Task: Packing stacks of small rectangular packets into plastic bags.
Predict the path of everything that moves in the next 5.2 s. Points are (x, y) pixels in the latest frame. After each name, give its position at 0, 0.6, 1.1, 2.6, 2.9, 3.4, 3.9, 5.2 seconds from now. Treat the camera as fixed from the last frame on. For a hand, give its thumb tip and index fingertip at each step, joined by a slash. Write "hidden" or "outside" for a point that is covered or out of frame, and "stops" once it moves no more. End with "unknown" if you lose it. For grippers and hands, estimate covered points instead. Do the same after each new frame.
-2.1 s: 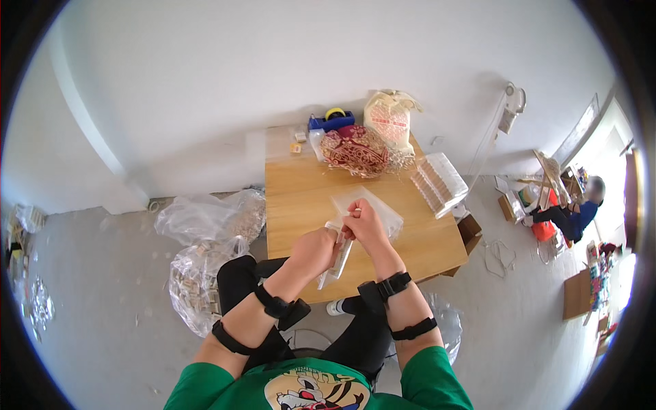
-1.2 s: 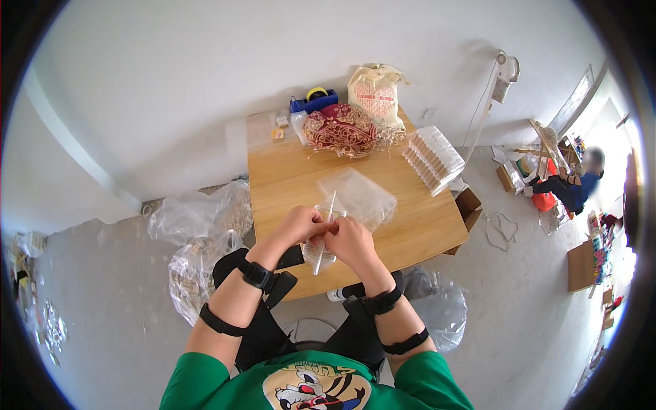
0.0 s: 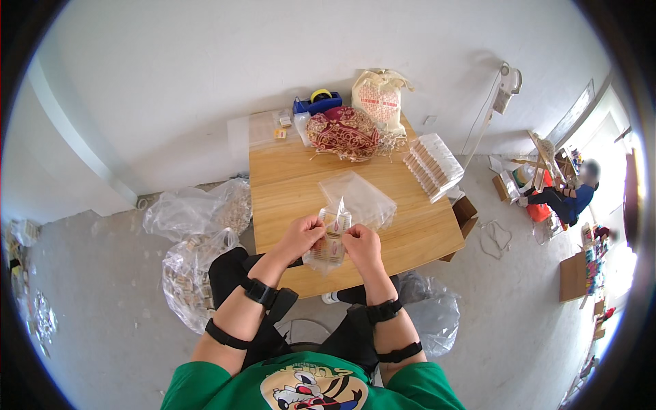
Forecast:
clear plastic bag filled with cotton swab packets: (329, 240) (334, 237) (331, 240) (330, 236) (327, 238) (309, 227) (311, 234) (307, 233)
left hand: (324, 229)/(324, 233) (322, 223)/(317, 217) (325, 229)/(313, 207) (314, 207)/(312, 204) (316, 211)/(326, 214) (294, 210)/(290, 207) (292, 212)/(287, 197) (286, 210)/(284, 199)
right hand: (345, 236)/(345, 236) (350, 223)/(353, 217) (335, 228)/(339, 216) (379, 238)/(387, 233) (342, 250)/(346, 234) (327, 212)/(319, 203) (311, 219)/(299, 208) (310, 227)/(310, 219)

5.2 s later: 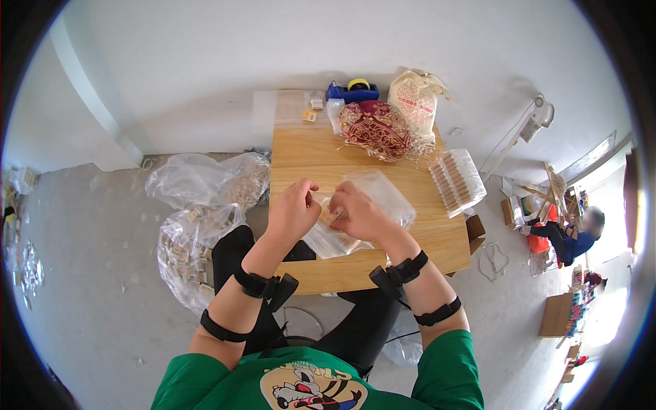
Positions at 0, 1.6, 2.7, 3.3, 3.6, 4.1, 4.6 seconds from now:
left hand: (311, 201)/(312, 189) (371, 226)/(369, 211) (305, 220)/(312, 201) (315, 218)/(312, 210) (310, 217)/(307, 211) (312, 218)/(309, 212) (317, 218)/(312, 213)
right hand: (334, 224)/(336, 215) (326, 227)/(333, 199) (362, 233)/(367, 215) (362, 226)/(367, 223) (363, 224)/(368, 224) (361, 225)/(365, 221) (353, 224)/(358, 221)

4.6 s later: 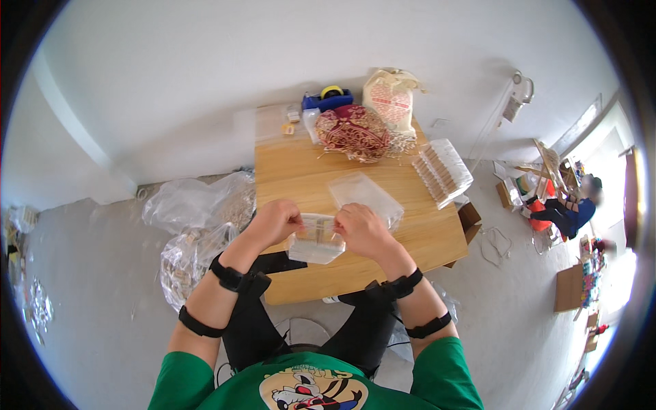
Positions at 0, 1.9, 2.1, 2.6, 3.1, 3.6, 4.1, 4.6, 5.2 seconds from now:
left hand: (301, 227)/(295, 223) (286, 228)/(282, 225) (275, 227)/(270, 225) (271, 231)/(264, 227) (317, 194)/(315, 192) (277, 235)/(277, 229) (287, 245)/(277, 229) (291, 250)/(283, 226) (293, 237)/(287, 224)
right hand: (336, 229)/(341, 225) (347, 231)/(351, 230) (353, 232)/(354, 229) (360, 241)/(359, 238) (356, 254)/(360, 260) (353, 243)/(355, 233) (337, 242)/(351, 221) (298, 256)/(301, 232) (354, 231)/(354, 220)

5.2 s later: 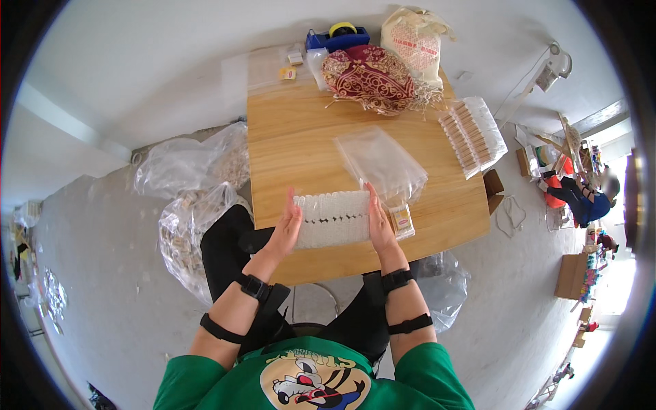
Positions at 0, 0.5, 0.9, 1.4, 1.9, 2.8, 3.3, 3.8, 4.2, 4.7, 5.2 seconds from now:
clear plastic bag filled with cotton swab packets: (332, 218) (324, 223) (316, 227) (316, 228) (317, 220) (314, 224) stops
left hand: (295, 208)/(288, 190) (280, 216)/(278, 203) (274, 209)/(267, 230) (270, 214)/(268, 218) (316, 228)/(312, 201) (320, 219)/(309, 196) (252, 227)/(254, 214) (263, 243)/(274, 223) (270, 242)/(282, 227) (284, 239)/(294, 225) (291, 240)/(301, 225)
right hand: (368, 200)/(369, 184) (382, 224)/(382, 214) (346, 253)/(353, 231) (350, 255)/(359, 226) (321, 229)/(326, 201) (319, 221)/(319, 197) (380, 221)/(385, 206) (375, 230)/(375, 218) stops

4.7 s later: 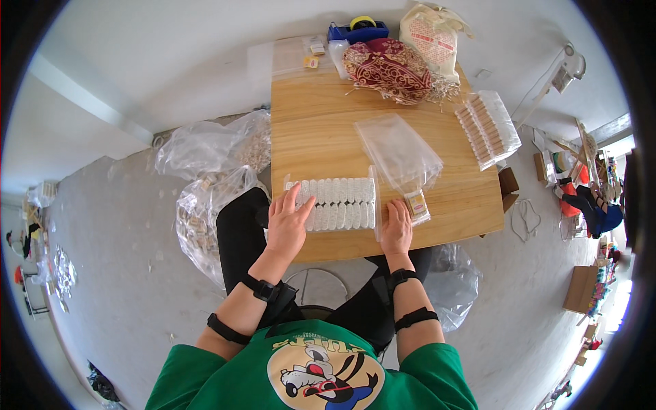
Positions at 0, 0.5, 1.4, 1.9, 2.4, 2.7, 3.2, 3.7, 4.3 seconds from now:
left hand: (300, 215)/(312, 202) (307, 216)/(318, 203) (327, 213)/(338, 200) (342, 212)/(349, 199) (344, 215)/(354, 204) (277, 192)/(269, 176) (283, 188)/(281, 180) (317, 199)/(310, 173) (288, 230)/(288, 213)
right hand: (391, 217)/(390, 204) (389, 218)/(390, 204) (388, 218)/(389, 204) (388, 218)/(388, 205) (387, 218)/(387, 204) (389, 204)/(390, 193) (356, 214)/(364, 192) (340, 202)/(341, 178) (377, 234)/(375, 213)

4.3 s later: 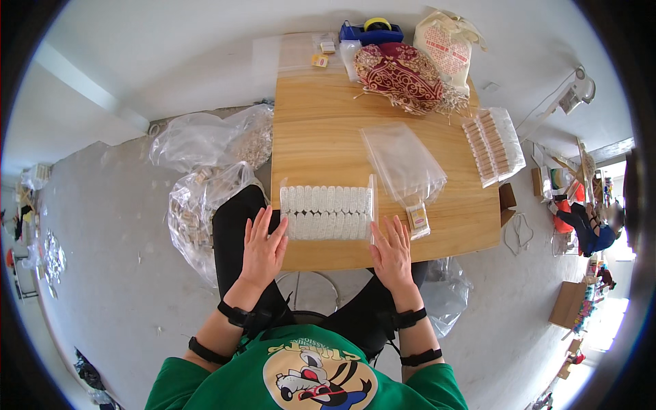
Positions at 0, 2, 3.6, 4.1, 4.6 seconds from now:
right hand: (374, 246)/(374, 224) (337, 225)/(334, 208) (305, 229)/(302, 211) (346, 203)/(363, 178) (363, 204)/(367, 188)

